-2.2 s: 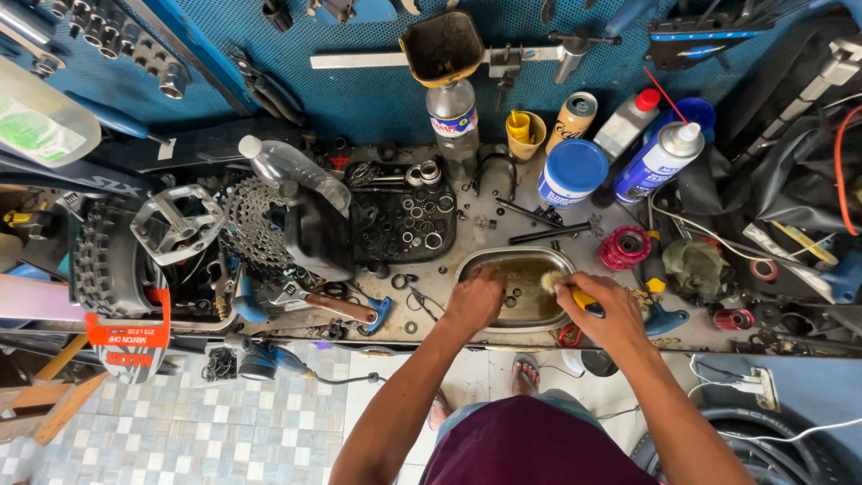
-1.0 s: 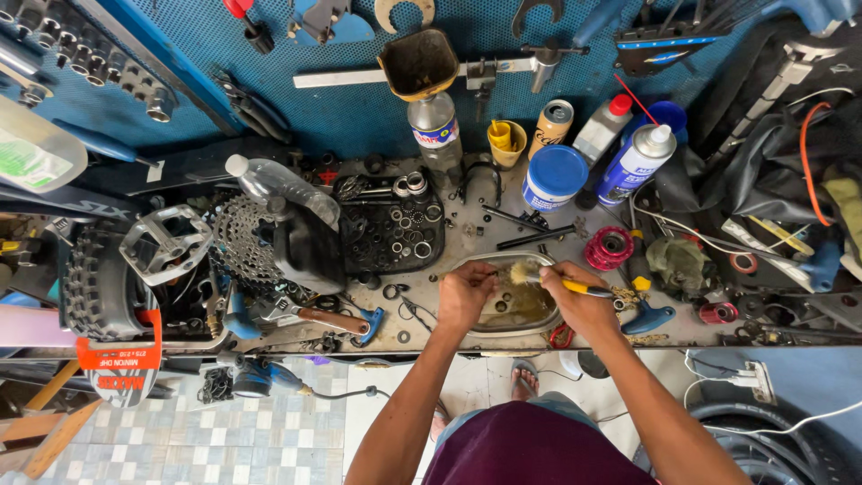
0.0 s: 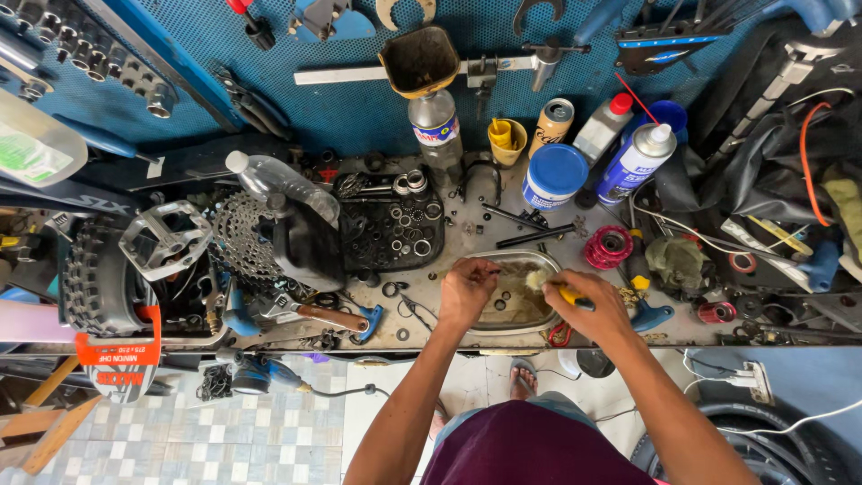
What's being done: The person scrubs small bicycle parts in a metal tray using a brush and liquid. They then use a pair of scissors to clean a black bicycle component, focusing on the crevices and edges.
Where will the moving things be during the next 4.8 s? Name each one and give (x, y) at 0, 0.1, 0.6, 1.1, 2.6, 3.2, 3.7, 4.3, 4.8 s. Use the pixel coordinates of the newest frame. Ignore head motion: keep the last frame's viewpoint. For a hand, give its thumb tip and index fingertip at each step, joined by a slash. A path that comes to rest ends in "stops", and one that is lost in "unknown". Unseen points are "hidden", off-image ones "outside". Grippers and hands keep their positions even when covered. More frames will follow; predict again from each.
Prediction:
yellow-handled brush: (562, 291) (563, 284) (543, 291) (562, 296) (559, 285) (557, 302) (559, 290) (574, 301) (571, 297)
left hand: (494, 277)/(493, 267) (494, 279)/(494, 270) (494, 280)/(490, 271) (496, 280)/(496, 267) (493, 280)/(494, 268) (486, 280)/(492, 270) (496, 282)/(496, 269) (430, 257)/(433, 251) (437, 269)/(439, 264)
right hand: (543, 292)/(551, 283) (548, 281)/(551, 278) (522, 287)/(523, 277) (546, 295)/(555, 285) (538, 277)/(539, 275) (540, 301)/(550, 289) (541, 281)/(544, 282) (559, 294)/(564, 290) (555, 290)/(560, 286)

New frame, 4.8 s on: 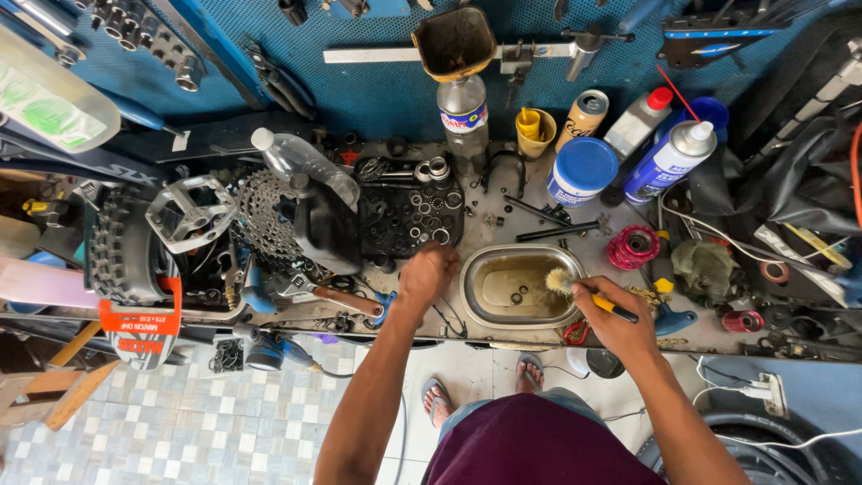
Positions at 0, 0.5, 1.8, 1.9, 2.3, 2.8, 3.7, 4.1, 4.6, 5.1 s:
yellow-handled brush: (593, 298) (583, 301) (570, 293) (567, 289) (593, 289) (593, 300) (594, 294) (586, 295) (571, 281) (578, 291)
small metal ring: (516, 298) (517, 299) hidden hidden (525, 276) hidden hidden hidden hidden hidden
left hand: (455, 262)/(457, 257) (517, 306)/(513, 291) (517, 288)/(528, 265) (517, 283)/(523, 257) (527, 278)/(529, 264) (469, 263)/(473, 260) (522, 296)/(524, 286) (523, 283)/(524, 272) (515, 277)/(520, 265) (514, 281)/(519, 271)
right hand: (577, 290)/(581, 286) (567, 297)/(572, 289) (552, 283)/(549, 286) (549, 281)/(551, 284) (575, 279)/(578, 281) (577, 292)/(582, 288) (578, 285)/(582, 280) (571, 291)/(577, 284) (556, 275)/(559, 275) (562, 288)/(573, 280)

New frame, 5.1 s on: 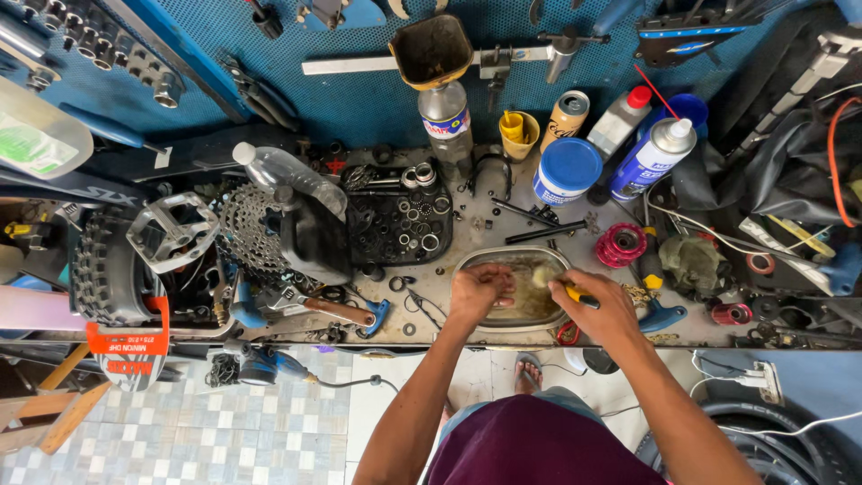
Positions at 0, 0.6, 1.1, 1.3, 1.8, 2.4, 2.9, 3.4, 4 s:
yellow-handled brush: (567, 290) (554, 283) (572, 299) (572, 300) (574, 301) (587, 305) (580, 305) (559, 293) (558, 285)
left hand: (505, 282)/(509, 271) (502, 277)/(500, 252) (504, 280)/(508, 273) (436, 259)/(439, 254) (431, 230)/(431, 227) (457, 185)/(453, 189) (460, 190)/(454, 191) (486, 253)/(488, 247) (499, 277)/(505, 261)
right hand: (551, 288)/(562, 279) (537, 277)/(543, 275) (556, 291)/(561, 284) (556, 295)/(561, 287) (557, 296)/(562, 285) (572, 303)/(578, 293) (564, 303)/(571, 293) (545, 295)/(555, 284) (539, 277)/(542, 279)

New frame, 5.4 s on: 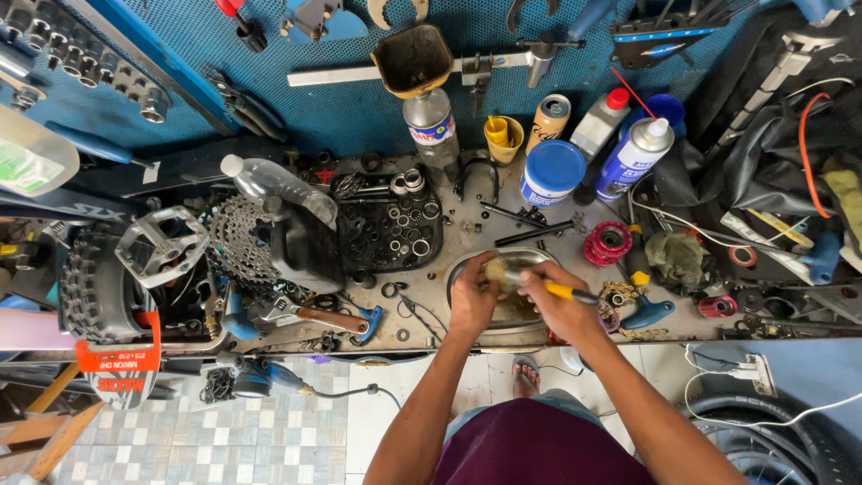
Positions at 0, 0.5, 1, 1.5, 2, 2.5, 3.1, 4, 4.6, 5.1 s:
yellow-handled brush: (543, 284) (552, 286) (556, 294) (556, 281) (544, 283) (564, 298) (558, 298) (553, 288) (565, 283) (555, 277)
small dark bicycle part: hidden hidden hidden hidden hidden hidden hidden (482, 275) (504, 275) (494, 280)
left hand: (496, 283)/(496, 255) (492, 279)/(484, 254) (490, 280)/(492, 266) (491, 276)/(484, 254) (497, 280)/(490, 252) (511, 286)/(513, 279) (403, 256)/(403, 253) (481, 274)/(485, 264) (504, 280)/(503, 251) (501, 280)/(498, 262)
right hand: (525, 276)/(522, 280) (534, 274)/(532, 279) (542, 294)/(547, 288) (540, 276)/(543, 276) (529, 281)/(532, 275) (548, 293)/(552, 287) (543, 293)/(546, 287) (540, 287)/(546, 286) (549, 279)/(551, 274) (541, 274)/(546, 275)

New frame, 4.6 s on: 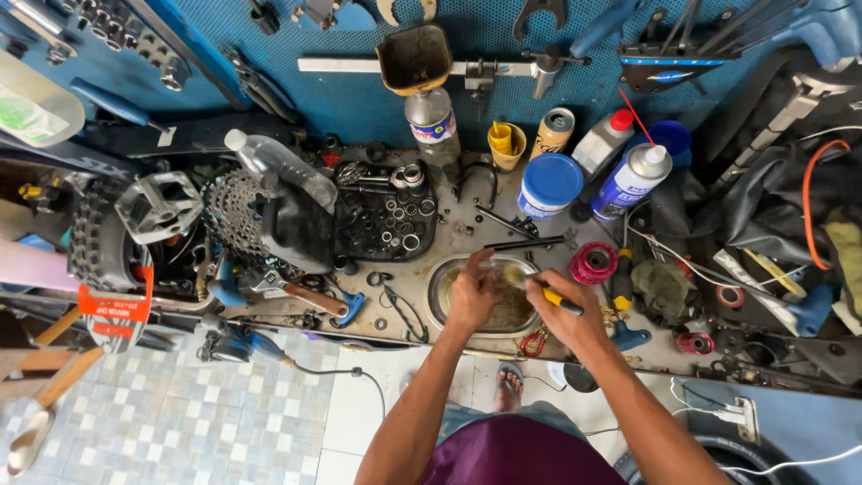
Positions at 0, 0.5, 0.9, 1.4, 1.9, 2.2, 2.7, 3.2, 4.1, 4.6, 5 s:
yellow-handled brush: (543, 291) (536, 284) (512, 305) (512, 282) (519, 277) (526, 276) (527, 283) (530, 273) (520, 280) (528, 297) (535, 272)
small dark bicycle part: (489, 276) (480, 280) (473, 283) (478, 278) (484, 272) (483, 271) (482, 274) hidden hidden (481, 271) (481, 269)
left hand: (488, 281)/(491, 253) (485, 281)/(484, 263) (472, 285)/(476, 272) (468, 286)/(465, 264) (482, 274)/(475, 259) (482, 275)/(475, 262) (477, 277)/(479, 266) (477, 283)/(471, 256) (480, 275)/(475, 252) (478, 275)/(481, 264) (478, 278)/(475, 259)
right hand: (527, 285)/(531, 281) (523, 280)/(529, 281) (499, 317)/(506, 297) (494, 279)/(497, 276) (506, 276)/(512, 274) (511, 270)/(519, 266) (516, 289)/(520, 274) (515, 273)/(513, 268) (504, 273)/(516, 277) (514, 302)/(529, 284) (519, 273)/(521, 271)

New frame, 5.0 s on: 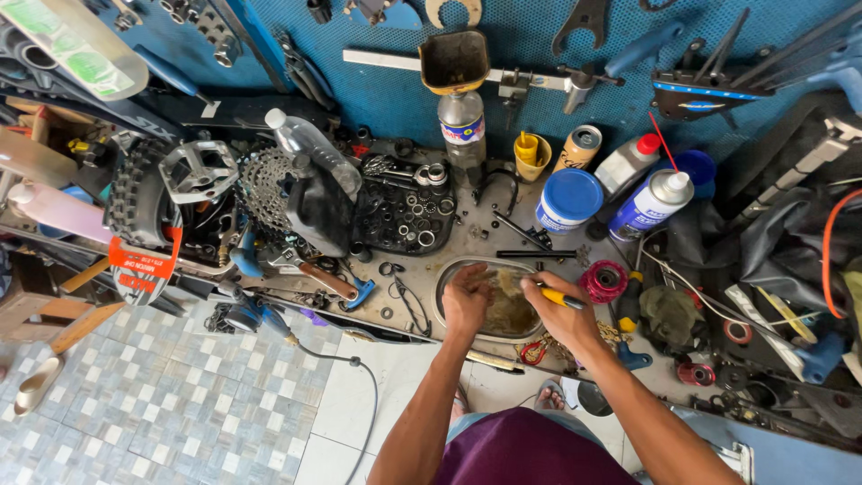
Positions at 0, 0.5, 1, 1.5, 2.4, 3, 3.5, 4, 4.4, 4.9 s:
yellow-handled brush: (543, 290) (540, 296) (534, 295) (526, 308) (541, 317) (541, 304) (544, 322) (545, 326) stops
left hand: (485, 287)/(485, 268) (485, 286)/(492, 280) (483, 296)/(482, 262) (484, 290)/(482, 260) (489, 288)/(494, 282) (489, 297)/(488, 267) (488, 293)/(493, 285) (491, 291)/(484, 285) (442, 251)/(444, 248) (435, 234)/(429, 225)
right hand: (527, 288)/(528, 287) (526, 296)/(527, 285) (517, 291)/(515, 284) (511, 309)/(514, 295) (523, 320)/(539, 307) (522, 300)/(518, 295) (528, 321)/(535, 308) (529, 325)/(533, 314) stops

